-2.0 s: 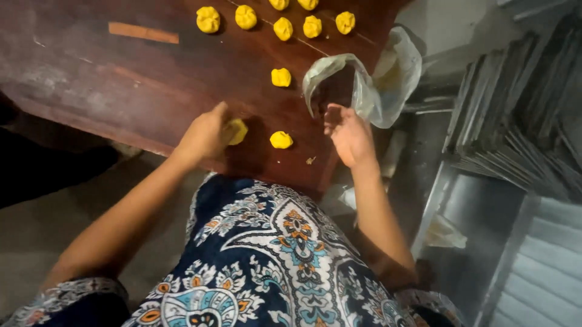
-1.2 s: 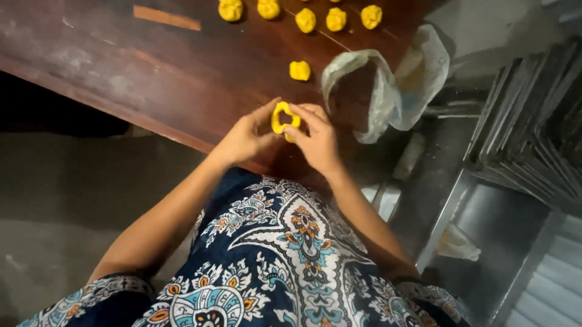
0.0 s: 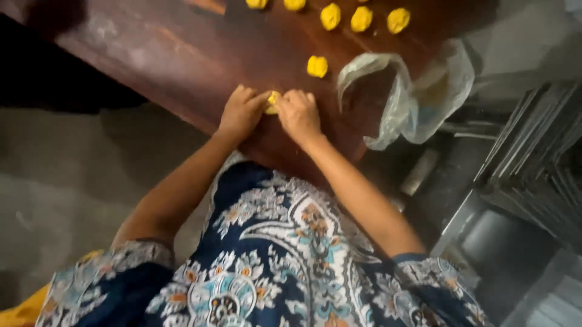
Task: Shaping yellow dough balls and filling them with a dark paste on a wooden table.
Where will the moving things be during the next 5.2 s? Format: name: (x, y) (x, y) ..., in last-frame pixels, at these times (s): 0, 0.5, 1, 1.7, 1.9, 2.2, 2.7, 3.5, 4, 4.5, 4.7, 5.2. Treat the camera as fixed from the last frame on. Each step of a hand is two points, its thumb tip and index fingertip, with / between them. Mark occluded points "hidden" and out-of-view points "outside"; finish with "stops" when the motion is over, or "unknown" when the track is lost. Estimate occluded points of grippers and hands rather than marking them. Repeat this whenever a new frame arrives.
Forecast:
yellow dough ball: (303, 132) (303, 132) (303, 132) (262, 123) (262, 126) (262, 131) (275, 128) (282, 113) (322, 114) (324, 124) (319, 124) (304, 118)
left hand: (263, 110)/(267, 101) (242, 104)/(242, 88) (256, 107)/(261, 89) (261, 127)/(269, 97) (278, 97)/(278, 65) (281, 97)/(275, 63) (286, 97)/(287, 83) (283, 113)/(284, 108) (318, 114)/(323, 101) (322, 136)/(331, 107) (321, 135)/(325, 117) (299, 129)/(303, 101)
right hand: (276, 106)/(277, 99) (265, 122)/(267, 100) unknown

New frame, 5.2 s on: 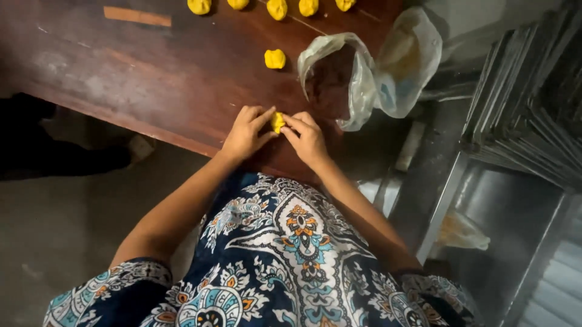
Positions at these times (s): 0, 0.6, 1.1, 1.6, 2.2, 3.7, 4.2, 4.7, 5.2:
yellow dough ball: (277, 123) (283, 124) outside hidden hidden hidden hidden hidden hidden
yellow dough ball: (275, 59) (275, 59) (275, 59) (264, 110) (260, 124) (301, 117) (295, 122) (284, 119) (278, 120)
left hand: (275, 135)/(273, 106) (274, 132)/(273, 124) (270, 97)/(275, 69) (259, 127)/(271, 94) (281, 86)/(275, 54) (299, 117)/(302, 103) (290, 130)/(294, 106) (282, 131)/(284, 100) (273, 131)/(273, 123)
right hand: (283, 129)/(285, 115) (283, 133)/(286, 118) outside (378, 91)/(378, 79) (350, 114)/(354, 105) (307, 118)/(309, 102) (303, 128)/(304, 115) (291, 126)/(293, 112) (284, 129)/(285, 120)

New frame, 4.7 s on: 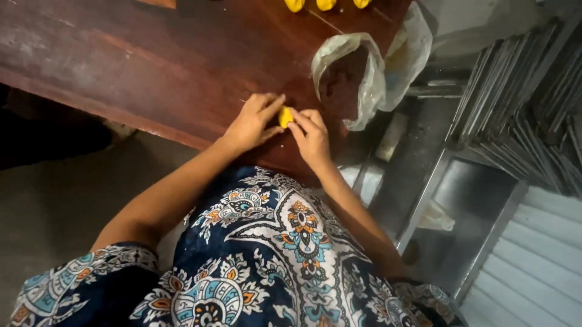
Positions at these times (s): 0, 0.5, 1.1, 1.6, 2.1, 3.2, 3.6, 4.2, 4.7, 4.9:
yellow dough ball: (286, 117) (278, 117) outside outside outside stops
yellow dough ball: hidden hidden hidden hidden hidden (230, 50) (283, 106) (242, 77) (269, 93) (278, 92)
yellow dough ball: hidden hidden hidden hidden hidden hidden hidden (264, 88) (293, 56) (293, 56)
yellow dough ball: hidden hidden hidden hidden hidden hidden (297, 105) (282, 19) stops
yellow dough piece: hidden hidden hidden hidden hidden (438, 41) (314, 45) stops
left hand: (281, 129)/(286, 97) (272, 127)/(272, 120) (214, 84)/(210, 68) outside outside (227, 46)/(222, 29) (281, 114)/(291, 83) (246, 88)/(242, 63) (268, 116)/(280, 98) (278, 106)/(283, 85)
right hand: (290, 124)/(293, 110) (283, 126)/(284, 117) outside outside (436, 91)/(437, 88) (427, 55)/(445, 49) (293, 108)/(295, 97) (262, 96)/(257, 77) (296, 86)/(305, 57) (337, 92)/(338, 83)

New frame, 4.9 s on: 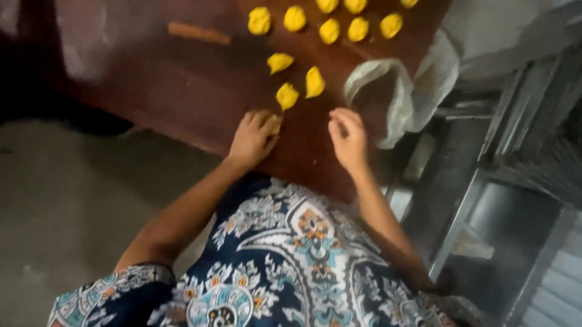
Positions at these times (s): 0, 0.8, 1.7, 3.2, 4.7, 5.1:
yellow dough ball: (274, 124) hidden (303, 146) (319, 123) (302, 133) outside
yellow dough ball: (286, 95) (286, 95) (286, 95) (286, 95) (286, 95) (258, 96)
left hand: (275, 137)/(278, 118) (325, 127)/(326, 97) (306, 143)/(305, 131) (319, 135)/(324, 106) (265, 115)/(260, 93) (259, 104)/(257, 83)
right hand: (333, 121)/(333, 111) (411, 123)/(407, 116) (362, 95)/(367, 86) (334, 125)/(336, 114) (303, 137)/(303, 122) (341, 50)/(377, 7)

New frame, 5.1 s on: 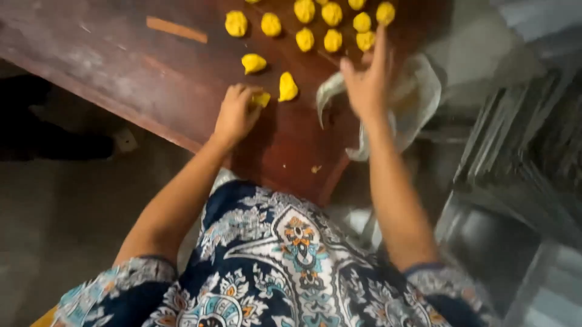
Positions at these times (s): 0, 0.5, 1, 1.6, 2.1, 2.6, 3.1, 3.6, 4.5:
yellow dough ball: (260, 99) hidden hidden (247, 117) (246, 106) (331, 116) (332, 127) (310, 123) (301, 130)
left hand: (260, 107)/(260, 87) (283, 106)/(276, 72) (272, 95)/(274, 82) (237, 64)/(239, 62) (245, 101)/(240, 91) (324, 116)/(329, 106) (326, 134)/(334, 115) (301, 139)/(302, 104) (293, 134)/(296, 124)
right hand: (346, 63)/(385, 26) (376, 134)/(384, 122) (345, 106)/(364, 95) (359, 101)/(363, 93) (359, 103)/(358, 98) (333, 125)/(345, 105) (339, 123)/(341, 119) (312, 134)/(317, 116) (305, 138)/(307, 126)

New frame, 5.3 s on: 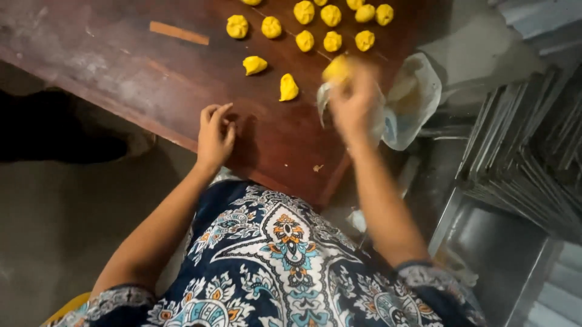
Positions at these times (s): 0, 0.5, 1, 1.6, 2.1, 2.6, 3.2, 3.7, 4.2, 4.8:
yellow dough ball: (336, 70) (359, 26) (359, 26) (359, 26) (359, 26) (359, 26) hidden hidden hidden hidden
yellow dough ball: (255, 65) (269, 90) (255, 107) (240, 124) (254, 137) (262, 137) (282, 140) (290, 145) stops
left hand: (232, 125)/(230, 107) (263, 91)/(276, 78) (255, 130)/(264, 99) (244, 89)/(243, 80) (253, 134)/(248, 123) (262, 132)/(259, 125) (283, 140)/(288, 127) (287, 154)/(292, 131) (276, 154)/(286, 128) (281, 149)/(279, 142)
right hand: (336, 80)/(348, 62) (350, 133)/(361, 114) (360, 148)/(361, 137) (330, 116)/(341, 101) (334, 122)/(343, 110) (338, 123)/(343, 117) (291, 139)/(295, 126) (300, 153)/(300, 139) (289, 155)/(292, 137) (282, 155)/(286, 136)

